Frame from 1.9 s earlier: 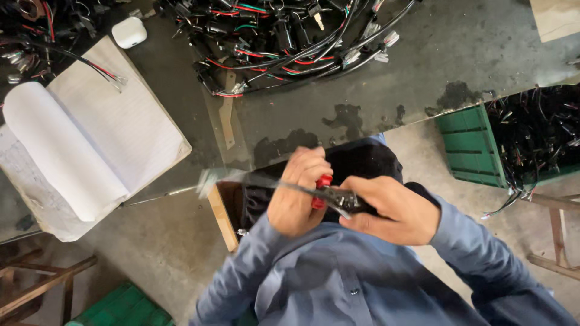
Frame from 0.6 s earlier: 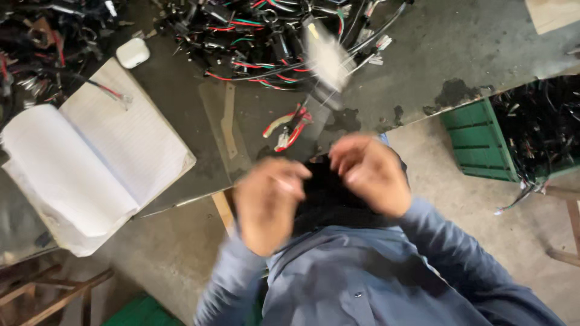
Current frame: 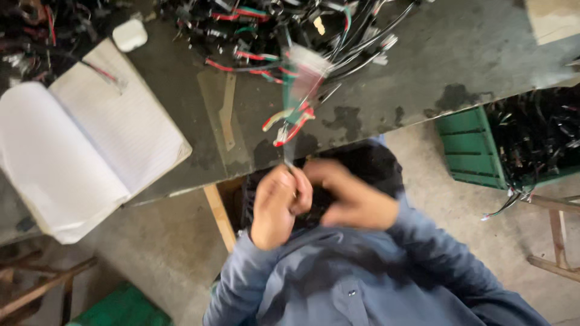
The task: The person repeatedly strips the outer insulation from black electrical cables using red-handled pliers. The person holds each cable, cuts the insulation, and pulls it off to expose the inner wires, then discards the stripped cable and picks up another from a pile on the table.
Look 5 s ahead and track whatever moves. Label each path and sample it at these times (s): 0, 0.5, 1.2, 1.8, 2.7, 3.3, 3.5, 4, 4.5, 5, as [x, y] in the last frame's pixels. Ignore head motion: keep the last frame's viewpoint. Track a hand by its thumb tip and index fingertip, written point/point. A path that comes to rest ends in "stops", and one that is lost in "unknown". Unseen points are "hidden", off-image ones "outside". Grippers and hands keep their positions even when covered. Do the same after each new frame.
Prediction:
red-handled pliers: [299, 116] [299, 116] [299, 116] [299, 116] [298, 143] [327, 186] [312, 199] [309, 199] [315, 194] [306, 176]
black cable with switch and connectors: [289, 154] [272, 142] [263, 155] [266, 169] [313, 114] [287, 149] [283, 143] [280, 147] [270, 191] hidden
left hand: [293, 178]/[307, 193] [299, 178]/[294, 164] [313, 191]/[304, 167] [331, 202]/[333, 191] [296, 156]/[287, 141] [332, 196]/[326, 184] [317, 209]/[308, 199] [320, 205]/[309, 196] [323, 188]/[319, 175] [312, 180]/[301, 173]
right hand: [327, 209]/[318, 187] [315, 197]/[312, 181] [317, 196]/[320, 175] [329, 207]/[328, 207] [341, 172]/[342, 154] [340, 192]/[329, 173] [330, 190]/[327, 173] [329, 187]/[330, 165] [343, 221]/[337, 202] [431, 131]/[455, 120]

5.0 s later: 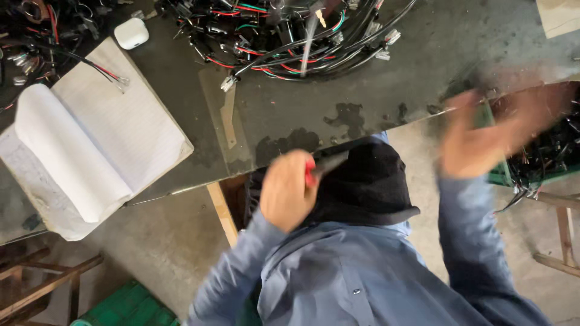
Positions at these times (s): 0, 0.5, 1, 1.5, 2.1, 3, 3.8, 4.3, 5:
red-handled pliers: [314, 170] [302, 112] [302, 112] [302, 112] [302, 112] [302, 112] [302, 112] [302, 112] [300, 131]
black cable with switch and connectors: [285, 48] [344, 40] [313, 146] [343, 179] [243, 148] [274, 141] [264, 146] [266, 144] [340, 96]
left hand: [319, 175]/[308, 166] [320, 64]/[328, 47] [304, 170]/[320, 165] [334, 193]/[331, 184] [258, 173]/[279, 173] [307, 176]/[301, 162] [318, 182]/[314, 173] [318, 199]/[322, 182] [307, 142]/[294, 126]
right hand: [444, 125]/[471, 114] [377, 124]/[417, 91] [322, 224]/[313, 199] [358, 138]/[351, 146] [320, 190]/[321, 172] [318, 192]/[314, 173] [323, 191]/[322, 177] [323, 196]/[326, 185] [348, 158]/[353, 136]

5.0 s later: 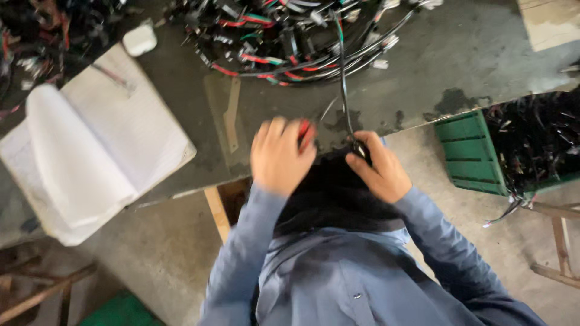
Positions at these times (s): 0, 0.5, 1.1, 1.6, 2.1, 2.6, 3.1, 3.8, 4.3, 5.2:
red-handled pliers: [305, 132] [333, 183] [317, 192] [319, 191] [318, 189] [316, 98] stops
black cable with switch and connectors: [345, 100] [305, 137] [295, 127] [298, 139] [291, 141] hidden hidden hidden hidden hidden
left hand: [311, 144]/[300, 128] [345, 192]/[337, 181] [324, 199]/[312, 193] [334, 195]/[324, 182] [321, 201]/[311, 193] [295, 96]/[286, 76] [311, 177]/[317, 176] [126, 54]/[125, 33] [346, 12]/outside [341, 196]/[345, 195]
right hand: [350, 161]/[355, 140] [350, 193]/[337, 170] [337, 180]/[334, 163] [334, 192]/[338, 176] [324, 190]/[328, 172] [413, 143]/[446, 120] [376, 157]/[359, 139] [359, 174]/[342, 157] [349, 187]/[337, 179] [387, 136]/[372, 144]

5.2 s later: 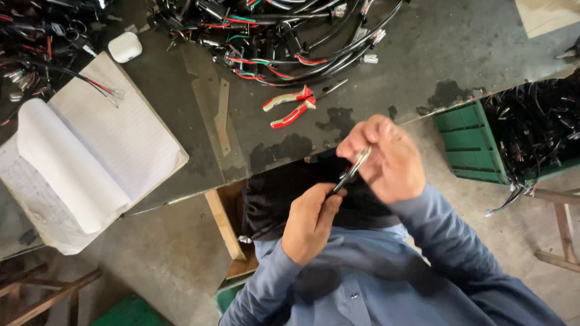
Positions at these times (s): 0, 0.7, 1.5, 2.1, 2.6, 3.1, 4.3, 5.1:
red-handled pliers: [300, 101] [300, 101] [300, 101] [300, 101] [300, 101] [300, 101] [305, 194] [309, 200]
black cable with switch and connectors: [343, 181] [350, 186] [263, 140] [265, 144] [259, 154] [341, 118] [280, 141] [267, 197]
left hand: [335, 197]/[339, 195] [341, 196]/[337, 191] [299, 179]/[287, 166] [303, 185]/[286, 163] [316, 197]/[320, 182] [319, 134]/[298, 102] [315, 200]/[304, 196] [317, 195]/[311, 184]
right hand: [377, 134]/[362, 143] [393, 129]/[377, 150] [318, 190]/[314, 179] [315, 190]/[313, 168] [321, 195]/[321, 185] [348, 170]/[348, 151] [325, 186]/[319, 171] [341, 227]/[340, 211]

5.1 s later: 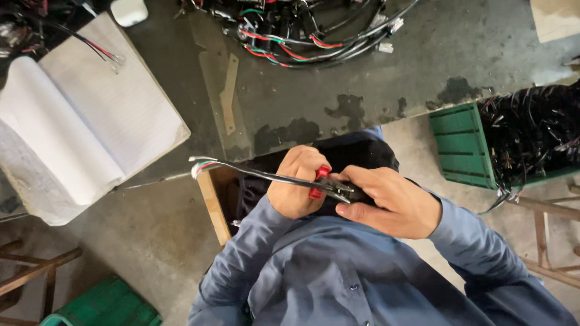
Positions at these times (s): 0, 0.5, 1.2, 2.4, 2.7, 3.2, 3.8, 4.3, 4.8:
red-handled pliers: [321, 182] [302, 164] [292, 102] stops
black cable with switch and connectors: hidden hidden hidden [337, 151] [323, 173] [360, 153] [243, 151] [264, 142] [276, 153]
left hand: [325, 179]/[322, 167] [298, 170]/[294, 160] [289, 34]/[297, 25] [297, 179]/[303, 176] [312, 177]/[316, 180] [335, 184]/[332, 174] [248, 166]/[274, 170] [315, 175]/[302, 159] [319, 177]/[302, 149]
right hand: [349, 212]/[348, 196] [446, 105]/[460, 76] [336, 175]/[341, 156] [383, 80]/[366, 67] [370, 145]/[348, 153] [353, 143]/[347, 148] [312, 184]/[312, 174] [320, 180]/[317, 161] [323, 179]/[322, 155]

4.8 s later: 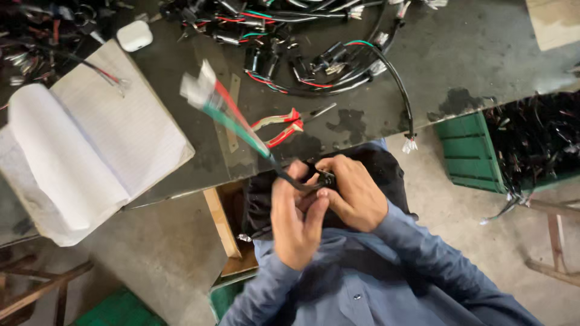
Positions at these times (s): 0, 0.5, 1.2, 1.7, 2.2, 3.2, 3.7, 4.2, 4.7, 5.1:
red-handled pliers: [289, 123] [289, 123] [295, 154] [330, 181] [320, 191] [319, 191] [291, 121] [278, 110] stops
black cable with switch and connectors: [276, 168] [273, 161] [338, 116] [301, 140] [301, 137] [290, 144] hidden hidden hidden hidden
black cable with switch and connectors: [395, 74] [395, 74] [395, 74] [395, 74] [395, 74] [395, 74] [404, 84] [384, 180] [359, 179] [233, 179]
left hand: [319, 192]/[302, 164] [322, 205]/[328, 186] [304, 158]/[293, 152] [337, 187]/[332, 176] [326, 195]/[316, 187] [327, 196]/[317, 190] [307, 145]/[289, 110] [331, 186]/[340, 173] [341, 194]/[341, 198] [258, 185]/[278, 190]
right hand: [324, 192]/[322, 168] [331, 199]/[329, 190] [353, 169]/[351, 151] [346, 189]/[334, 162] [339, 178]/[336, 160] [331, 184]/[338, 166] [408, 111]/[424, 103] [433, 194]/[419, 175] [379, 144]/[362, 155] [322, 204]/[322, 194]

